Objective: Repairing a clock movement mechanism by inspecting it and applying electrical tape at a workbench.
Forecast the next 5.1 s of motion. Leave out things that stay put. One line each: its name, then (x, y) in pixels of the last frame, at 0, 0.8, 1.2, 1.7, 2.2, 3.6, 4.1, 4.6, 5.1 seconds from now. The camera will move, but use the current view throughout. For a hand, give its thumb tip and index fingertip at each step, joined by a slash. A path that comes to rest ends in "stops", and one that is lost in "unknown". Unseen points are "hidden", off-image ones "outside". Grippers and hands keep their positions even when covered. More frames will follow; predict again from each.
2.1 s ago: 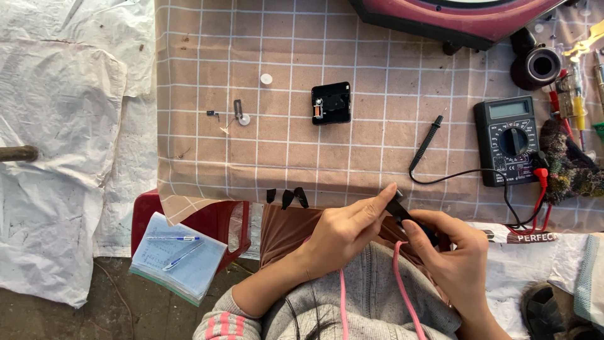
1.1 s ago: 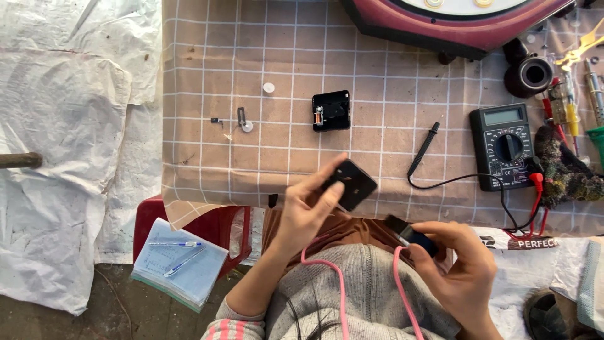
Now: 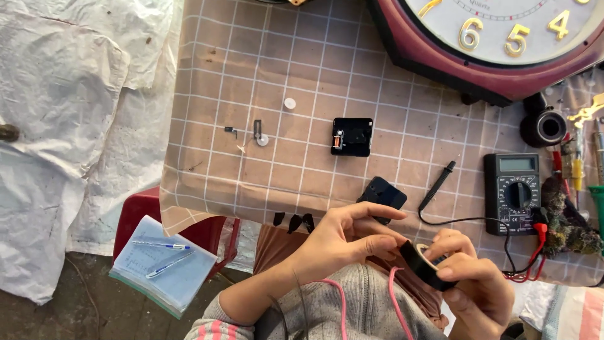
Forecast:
roll of black electrical tape: (427, 265) (428, 233) (427, 218) (430, 219) (429, 216) (418, 208) (427, 214) (417, 210) (423, 217)
left hand: (393, 243)/(405, 218) (377, 207)/(360, 186) (379, 184)/(365, 166) (379, 185)/(363, 159) (382, 183)/(364, 158) (390, 191)/(362, 159) (389, 188)/(360, 147) (397, 227)/(399, 200) (385, 216)/(400, 200)
right hand: (452, 295)/(443, 276) (412, 237)/(420, 221) (420, 225)/(422, 213) (423, 223)/(408, 209) (418, 221)/(408, 206) (408, 215)/(416, 188) (413, 213)/(405, 197) (411, 215)/(415, 190) (412, 222)/(417, 201)

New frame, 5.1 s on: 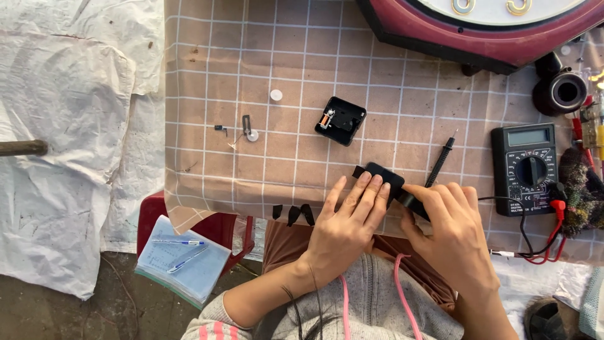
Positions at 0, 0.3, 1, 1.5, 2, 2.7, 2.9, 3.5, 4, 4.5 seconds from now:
black plastic movement cover: (381, 182) (382, 182) (384, 186) (379, 193) (372, 212) (376, 231) (382, 236) (394, 230) (388, 256) (385, 267)
roll of black electrical tape: (414, 203) (413, 201) (420, 210) (417, 208) (418, 229) (415, 244) (416, 250) (425, 241) (412, 243) (410, 248)
left hand: (374, 204)/(388, 187) (375, 205)/(391, 185) (377, 202)/(392, 185) (376, 195)/(386, 188) (372, 219)/(384, 212) (380, 250)/(375, 229) (380, 256)/(384, 244) (383, 246)/(398, 221) (394, 267)/(399, 239) (392, 268)/(395, 251)
right hand: (403, 209)/(407, 187) (403, 209)/(408, 187) (406, 210)/(418, 191) (413, 218)/(421, 197) (423, 236)/(425, 214) (409, 256)/(414, 234) (408, 251)/(412, 234) (409, 241)/(414, 232) (399, 251)/(400, 227) (394, 257)/(402, 265)

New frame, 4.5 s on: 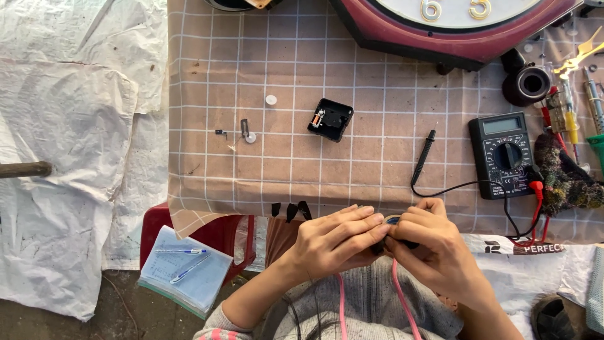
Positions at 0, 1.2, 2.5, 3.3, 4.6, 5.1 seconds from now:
black plastic movement cover: (377, 246) (381, 248) (370, 233) (375, 234) (347, 217) (348, 194)
roll of black electrical tape: (400, 229) (396, 232) (388, 224) (392, 226) (386, 204) (383, 190)
left hand: (384, 248)/(385, 229) (390, 251)/(382, 233) (382, 247)/(375, 236) (385, 247)/(376, 235) (371, 235)/(364, 208) (365, 203)/(366, 185)
right hand: (386, 239)/(394, 246) (389, 233)/(408, 248) (386, 226)/(398, 241) (385, 221)/(407, 236) (381, 223)/(384, 199) (373, 209)/(382, 189)

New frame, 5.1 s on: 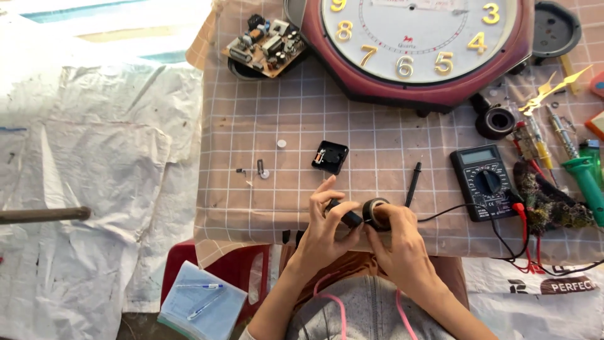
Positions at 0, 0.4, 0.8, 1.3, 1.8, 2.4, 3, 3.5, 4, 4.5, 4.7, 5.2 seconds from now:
black plastic movement cover: (344, 215) (345, 229) (350, 238) (344, 251) (348, 250) (354, 247) (358, 257) (359, 252) (359, 250) (280, 201) (285, 205) (339, 232)
roll of black electrical tape: (377, 213) (375, 214) (383, 216) (379, 224) (381, 226) (401, 229) (403, 240) (403, 238) (405, 236) (375, 266) (449, 193) (450, 149)
left hand: (361, 224)/(358, 206) (359, 229)/(354, 219) (362, 236)/(359, 232) (363, 247)/(363, 242) (366, 243)/(365, 245) (378, 237)/(374, 241) (384, 242)/(379, 246) (380, 238)/(376, 241) (379, 234)/(375, 236) (291, 182)/(294, 189) (290, 195)/(289, 197) (334, 218)/(339, 220)
right hand: (369, 231)/(376, 212) (367, 228)/(372, 215) (374, 231)/(374, 223) (370, 239)/(371, 229) (377, 244)/(373, 232) (383, 246)/(392, 233) (385, 254)/(398, 251) (385, 256)/(396, 249) (387, 249)/(394, 246) (369, 279)/(378, 261) (428, 197)/(439, 186) (415, 187)/(426, 164)

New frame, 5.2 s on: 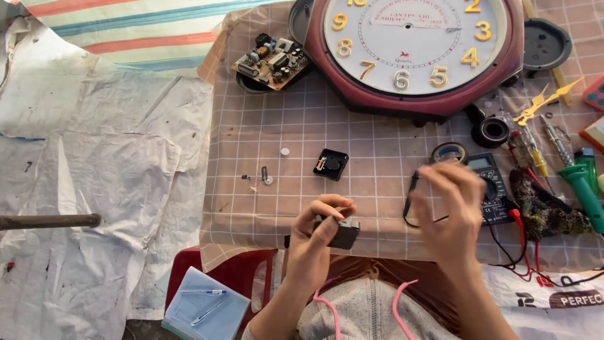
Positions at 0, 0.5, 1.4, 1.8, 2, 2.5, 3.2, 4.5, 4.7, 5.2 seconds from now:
black plastic movement cover: (339, 233) (364, 242) (376, 246) (376, 251) (375, 254) (387, 266) (384, 266) (386, 255) (382, 251) (387, 276)
left hand: (334, 220)/(340, 222) (368, 237)/(358, 240) (369, 237)/(361, 234) (370, 236)/(360, 242) (371, 239)/(361, 245) (335, 223)/(332, 227) (376, 284)/(361, 282) (364, 256)/(365, 266) (357, 249)/(368, 259) (371, 277)/(366, 276)
right hand: (413, 192)/(423, 170) (379, 251)/(374, 245) (380, 251)/(377, 246) (382, 254)/(380, 251) (387, 251)/(380, 254) (400, 263)/(396, 264) (409, 289)/(390, 278) (396, 285)/(380, 278) (390, 275)/(374, 271) (377, 311)/(407, 281)

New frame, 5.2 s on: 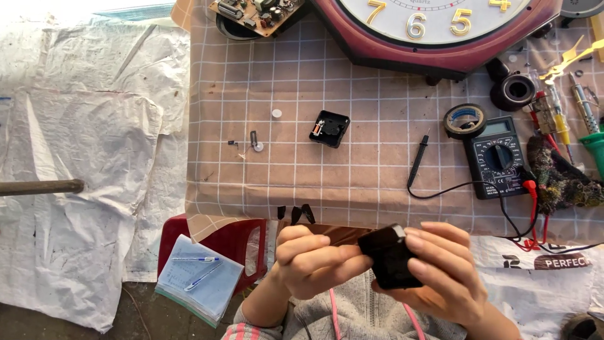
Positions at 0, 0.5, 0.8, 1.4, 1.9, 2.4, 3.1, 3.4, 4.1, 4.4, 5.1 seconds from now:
black plastic movement cover: (391, 257) (404, 267) (404, 262) (398, 256) (397, 247) (395, 260) (390, 249) (387, 250) (385, 254) (400, 236) (385, 192)
left hand: (373, 258)/(368, 259) (367, 254)/(362, 274) (366, 245)/(369, 266) (369, 255)/(373, 249) (375, 270)/(367, 244) (376, 243)/(384, 231) (382, 242)/(375, 229) (383, 240)/(371, 228) (382, 226)/(359, 235) (379, 233)/(390, 212) (384, 217)/(369, 191)
right hand: (376, 290)/(413, 263) (386, 309)/(435, 257) (382, 301)/(434, 259) (370, 280)/(424, 270) (407, 286)/(416, 226) (414, 235)/(412, 263) (409, 226)/(408, 255) (406, 226)/(403, 255) (397, 225)/(402, 260) (417, 206)/(415, 243) (397, 206)/(389, 179)

